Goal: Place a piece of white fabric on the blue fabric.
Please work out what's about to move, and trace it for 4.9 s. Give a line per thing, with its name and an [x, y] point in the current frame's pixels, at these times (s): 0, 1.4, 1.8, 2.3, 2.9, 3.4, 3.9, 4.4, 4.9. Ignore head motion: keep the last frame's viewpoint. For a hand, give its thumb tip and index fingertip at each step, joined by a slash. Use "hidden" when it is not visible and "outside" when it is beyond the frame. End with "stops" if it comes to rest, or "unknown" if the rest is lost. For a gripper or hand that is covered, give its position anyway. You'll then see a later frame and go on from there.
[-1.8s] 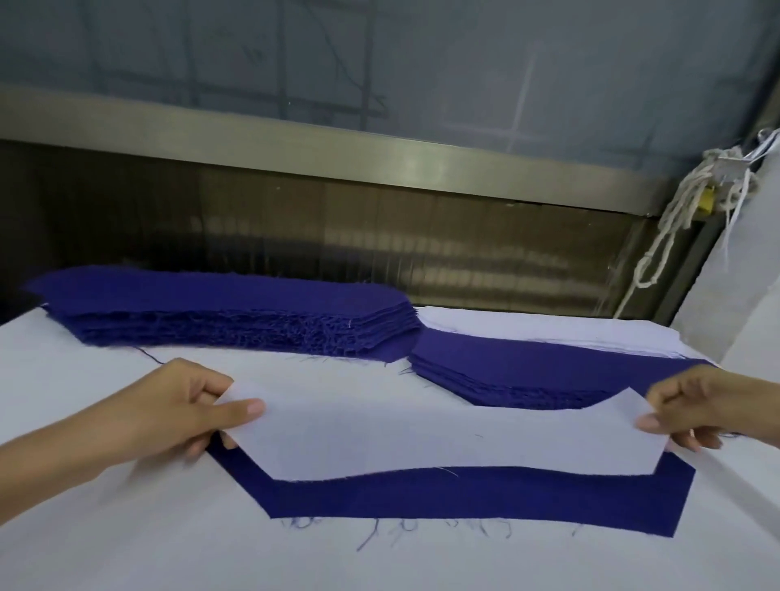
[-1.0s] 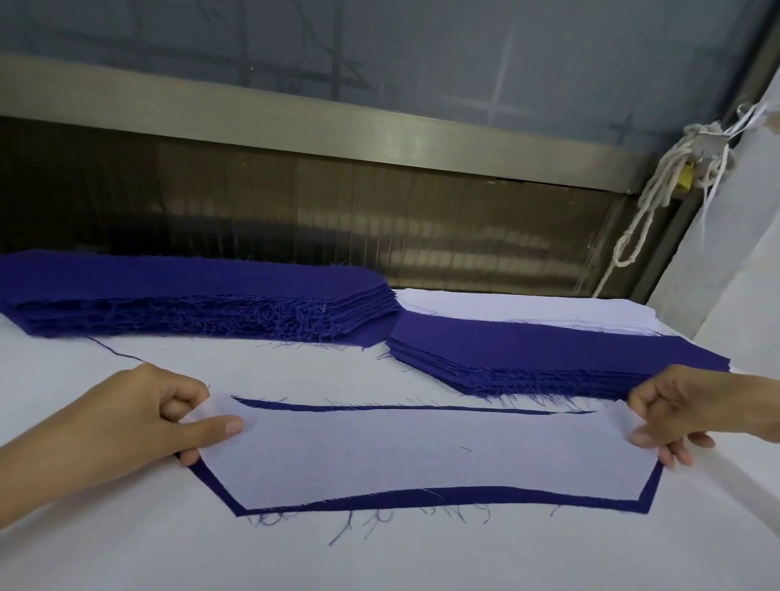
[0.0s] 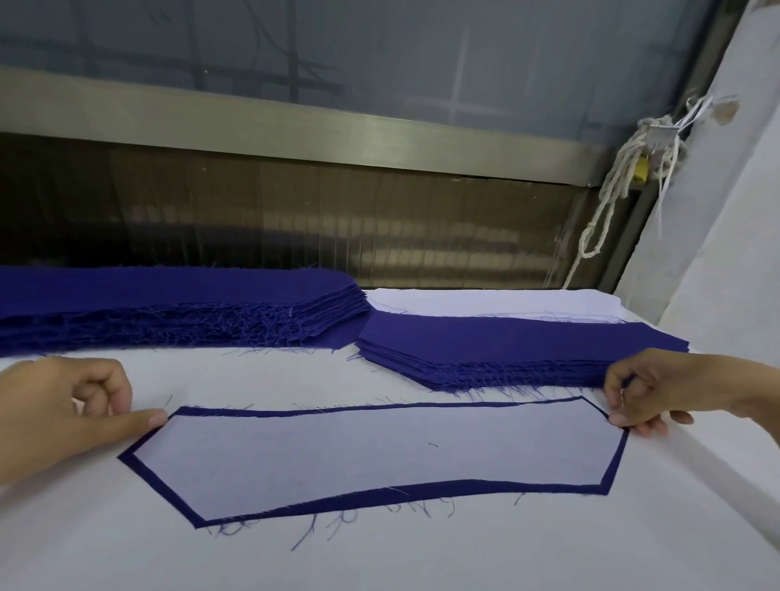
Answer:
white fabric collar piece: [494, 303] [492, 306] [491, 305] [501, 300] [504, 264] [436, 323] [402, 434] [404, 445] [398, 447]
left hand: [132, 415]/[88, 420] [395, 291]/[388, 293] [394, 292]/[391, 283] [391, 295]/[393, 276] [385, 240]/[385, 243] [264, 287]/[257, 308] [203, 412]/[164, 431] [197, 430]/[171, 440] [197, 428]/[169, 431]
right hand: [611, 422]/[623, 415] [598, 298]/[607, 306] [590, 295]/[595, 298] [615, 288]/[616, 278] [638, 260]/[634, 261] [588, 316]/[595, 328] [574, 409]/[586, 414] [573, 413]/[582, 416] [576, 416]/[587, 421]

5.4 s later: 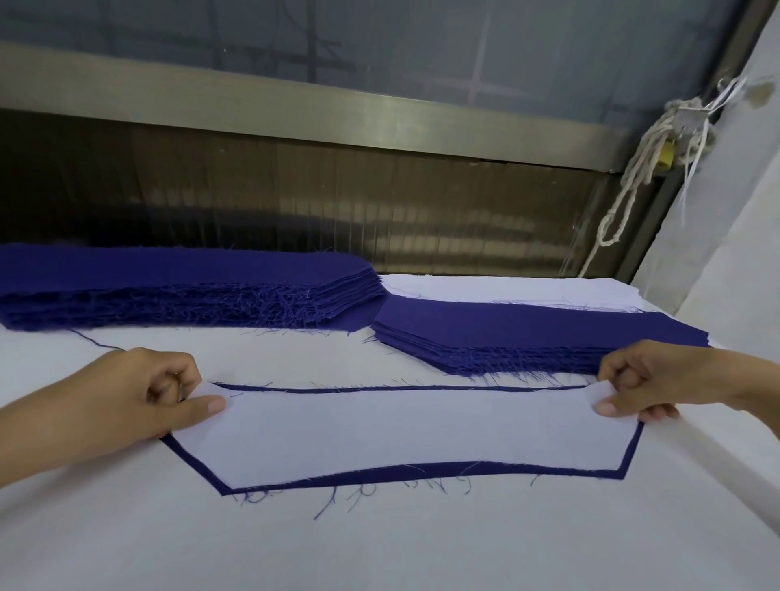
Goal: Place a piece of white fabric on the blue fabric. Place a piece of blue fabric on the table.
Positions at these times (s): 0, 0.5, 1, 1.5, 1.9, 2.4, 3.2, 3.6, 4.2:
blue fabric collar piece: [171, 267] [171, 267] [171, 267] [209, 271] [211, 271] [220, 257] [277, 255] [388, 344] [425, 428]
left hand: [213, 407]/[190, 394] [188, 387]/[150, 390] [167, 250]/[168, 248] [221, 263]/[206, 247] [221, 265]/[207, 249] [215, 265]/[224, 219] [73, 218]/[83, 223] [172, 310]/[188, 313] [220, 391]/[156, 392]
right hand: [599, 412]/[615, 403] [615, 407]/[652, 398] [426, 284]/[426, 293] [332, 257]/[345, 245] [332, 253]/[336, 252] [338, 234]/[337, 229] [439, 238]/[439, 241] [570, 346]/[581, 349] [632, 420]/[620, 416]

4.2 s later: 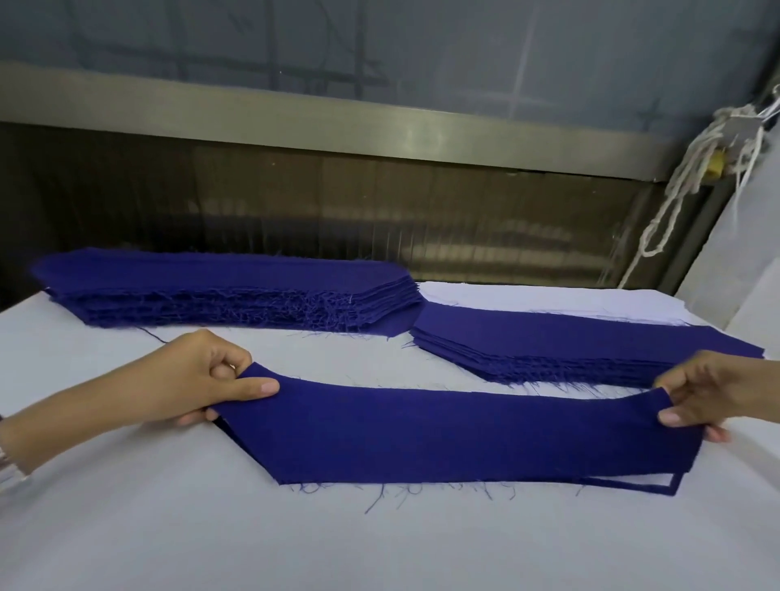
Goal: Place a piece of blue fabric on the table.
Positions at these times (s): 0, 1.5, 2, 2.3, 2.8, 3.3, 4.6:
blue fabric collar piece: [461, 435] [458, 436] [459, 434] [461, 436] [501, 364] [593, 319] [582, 334]
left hand: [273, 388]/[217, 387] [259, 386]/[260, 355] [263, 419]/[271, 381] [270, 399]/[274, 384] [288, 354]/[287, 355] [449, 304]/[436, 313] [433, 317]/[424, 333]
right hand: [679, 438]/[665, 434] [656, 415]/[657, 405] [646, 428]/[661, 425] [664, 440]/[649, 431] [688, 353]/[705, 358] [750, 321]/outside [734, 345]/[742, 353]

